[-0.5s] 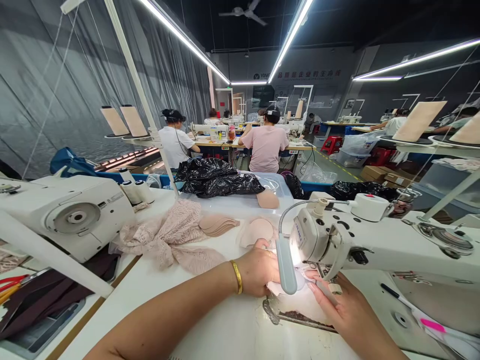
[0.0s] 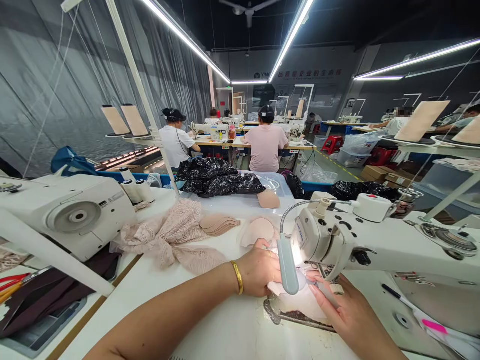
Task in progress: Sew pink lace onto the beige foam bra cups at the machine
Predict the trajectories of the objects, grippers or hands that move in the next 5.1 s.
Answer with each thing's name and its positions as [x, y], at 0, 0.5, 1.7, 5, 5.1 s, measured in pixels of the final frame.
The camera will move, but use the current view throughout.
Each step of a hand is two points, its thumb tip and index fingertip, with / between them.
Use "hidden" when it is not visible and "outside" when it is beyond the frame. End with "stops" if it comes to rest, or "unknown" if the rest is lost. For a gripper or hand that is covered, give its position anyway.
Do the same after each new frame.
pink lace bra piece: [300, 298] [302, 300] [285, 273] [250, 338] [255, 346]
left hand: [271, 282]/[278, 285] [277, 286]/[275, 288] [269, 254]/[272, 255] outside/[265, 315] outside/[270, 310]

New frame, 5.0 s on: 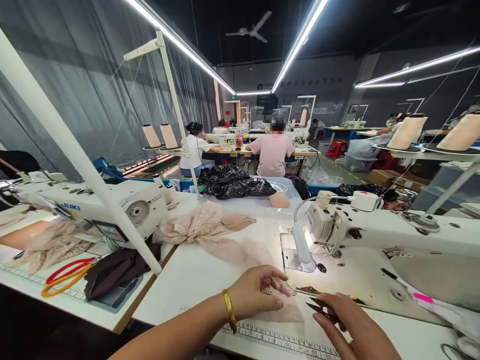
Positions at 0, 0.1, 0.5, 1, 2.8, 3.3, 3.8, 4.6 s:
pink lace bra piece: [276, 295] [280, 300] [278, 297] [258, 277] [262, 289] [267, 303] [283, 295] [281, 267]
black thread snips: [327, 312] [310, 300] [345, 307] [397, 318] stops
beige foam bra cup: [239, 221] [239, 221] [239, 221] [239, 221] hidden [267, 274] [268, 309] [290, 278]
left hand: [285, 310]/[286, 282] [288, 315]/[289, 279] [290, 324]/[291, 271] [233, 277]/[254, 252] unknown
right hand: [315, 314]/[313, 302] [313, 311]/[310, 301] [305, 303]/[297, 297] [341, 318]/[335, 296] [300, 275]/[293, 277] [311, 265]/[295, 271] [296, 290]/[299, 304] [310, 277]/[300, 284]

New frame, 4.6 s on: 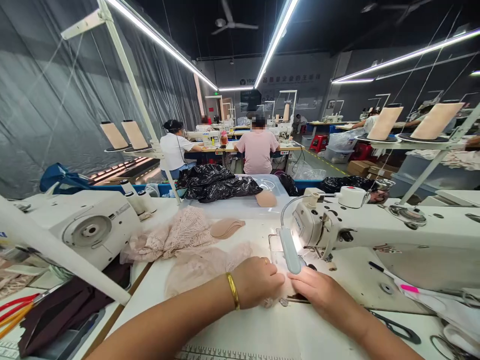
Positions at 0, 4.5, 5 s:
pink lace bra piece: [270, 278] [282, 302] [297, 312]
beige foam bra cup: [281, 286] [301, 338] [313, 293]
left hand: [272, 291]/[270, 291] [293, 335]/[299, 321] [287, 316]/[287, 311]

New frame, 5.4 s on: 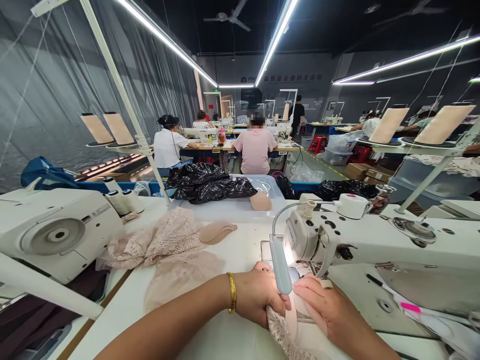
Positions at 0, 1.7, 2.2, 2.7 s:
pink lace bra piece: [285, 328] [289, 315] [296, 304] [298, 291]
beige foam bra cup: [301, 312] [298, 300] [300, 295] [300, 287]
right hand: [305, 296]/[293, 299] [310, 311]/[298, 314] [315, 300]/[299, 287] [316, 285]/[304, 279]

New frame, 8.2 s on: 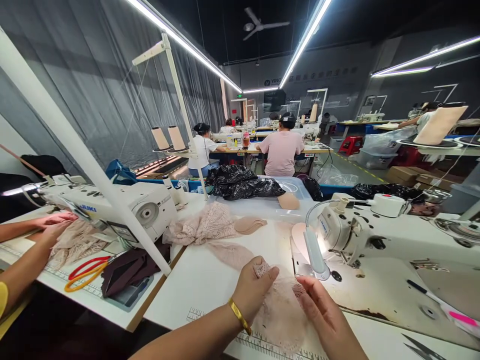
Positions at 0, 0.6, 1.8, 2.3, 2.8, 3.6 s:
pink lace bra piece: [279, 308] [283, 302] hidden hidden [283, 295] [295, 319]
stack of beige foam bra cups: [288, 201] [288, 201] [287, 195] [259, 229] [259, 231] [260, 235]
left hand: [281, 267]/[264, 276] [289, 277]/[265, 289] [291, 199]/[290, 196] [263, 247]/[270, 233] unknown
right hand: [302, 289]/[294, 280] [300, 287]/[304, 301] unknown

